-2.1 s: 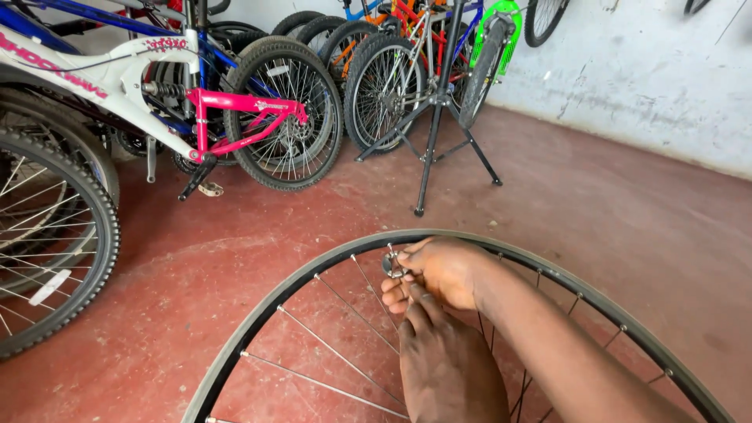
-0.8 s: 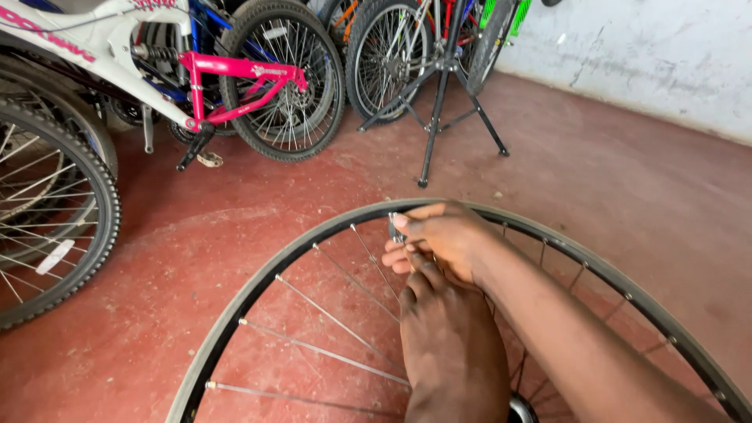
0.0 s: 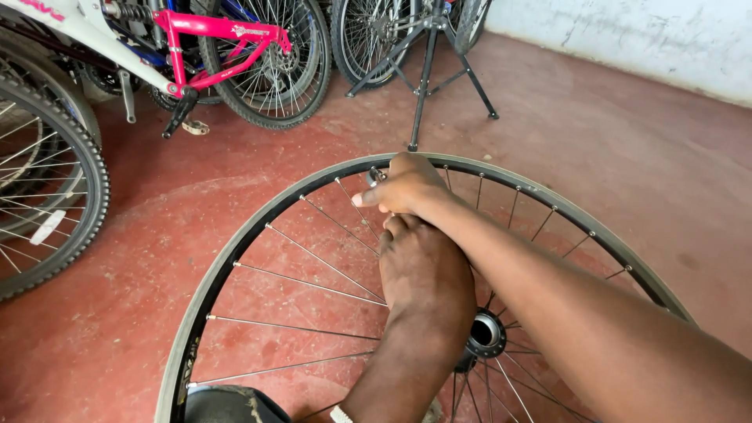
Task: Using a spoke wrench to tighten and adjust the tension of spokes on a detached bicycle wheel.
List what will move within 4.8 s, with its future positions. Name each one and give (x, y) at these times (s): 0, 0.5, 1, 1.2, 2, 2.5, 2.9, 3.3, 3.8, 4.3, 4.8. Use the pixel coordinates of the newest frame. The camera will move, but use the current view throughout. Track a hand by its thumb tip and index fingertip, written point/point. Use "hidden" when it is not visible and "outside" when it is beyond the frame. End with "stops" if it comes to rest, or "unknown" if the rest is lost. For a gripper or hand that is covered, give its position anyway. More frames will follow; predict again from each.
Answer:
detached tireless bicycle wheel: (435, 317) (435, 320) (442, 321) (439, 323) (446, 324) (441, 322) (440, 320) (441, 319) (433, 320) (450, 313) (455, 308)
left hand: (446, 255)/(422, 232) (449, 242)/(423, 228) (456, 248)/(424, 224) (455, 254)/(429, 235) (476, 275)/(429, 235) (459, 263)/(429, 242) (446, 267)/(427, 248) (452, 265)/(428, 237) (445, 270)/(424, 255) (454, 283)/(424, 239) (460, 270)/(437, 258)
right hand: (360, 214)/(385, 204) (363, 195)/(387, 187) (383, 205)/(398, 194) (367, 203)/(397, 191) (389, 186)/(404, 178) (371, 212)/(398, 193) (385, 193)/(381, 188) (390, 197)/(394, 204) (381, 195)/(376, 190) (384, 196)/(395, 201) (377, 186)/(388, 185)

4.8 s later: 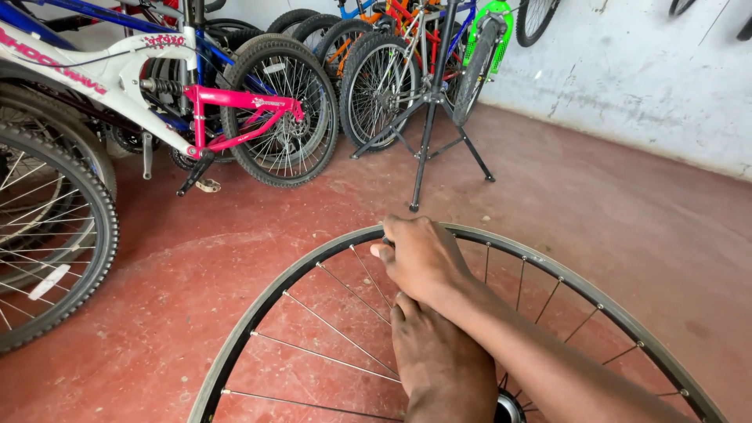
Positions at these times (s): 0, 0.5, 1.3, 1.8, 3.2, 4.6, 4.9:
round metal spoke wrench: hidden (390, 245) (393, 244) (394, 242) (378, 246) (376, 250) (375, 256)
detached tireless bicycle wheel: (461, 370) (463, 368) (463, 365) (460, 367) (446, 351) (440, 353) (439, 356)
left hand: (464, 330)/(442, 317) (458, 333)/(428, 306) (481, 351)/(422, 285) (467, 330)/(421, 294) (382, 246)/(393, 272) (310, 251)/(318, 246) (311, 261)/(321, 252)
right hand: (385, 247)/(395, 247) (394, 255)/(409, 263) (399, 254)/(419, 227) (377, 257)/(405, 246) (372, 258)/(390, 250) (377, 265)/(387, 263) (375, 276)/(388, 271)

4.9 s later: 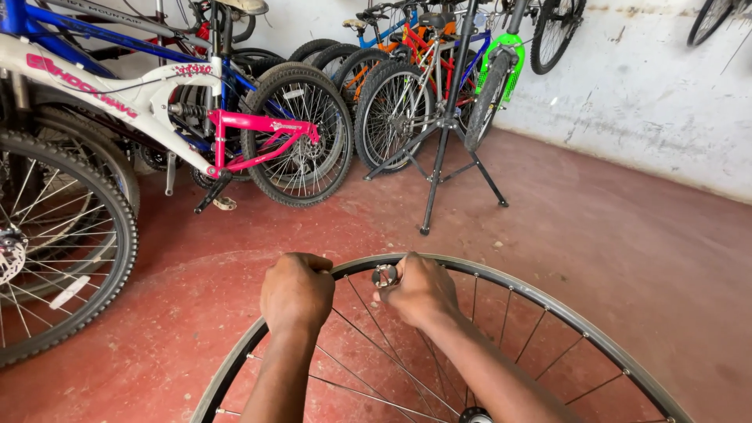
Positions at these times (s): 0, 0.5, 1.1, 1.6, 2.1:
round metal spoke wrench: (384, 276) (386, 272) (368, 271) (361, 282) (358, 281)
right hand: (383, 296)/(396, 292) (383, 279)/(398, 280) (370, 273)/(377, 277) (357, 284)/(357, 286) (358, 290)/(356, 286)

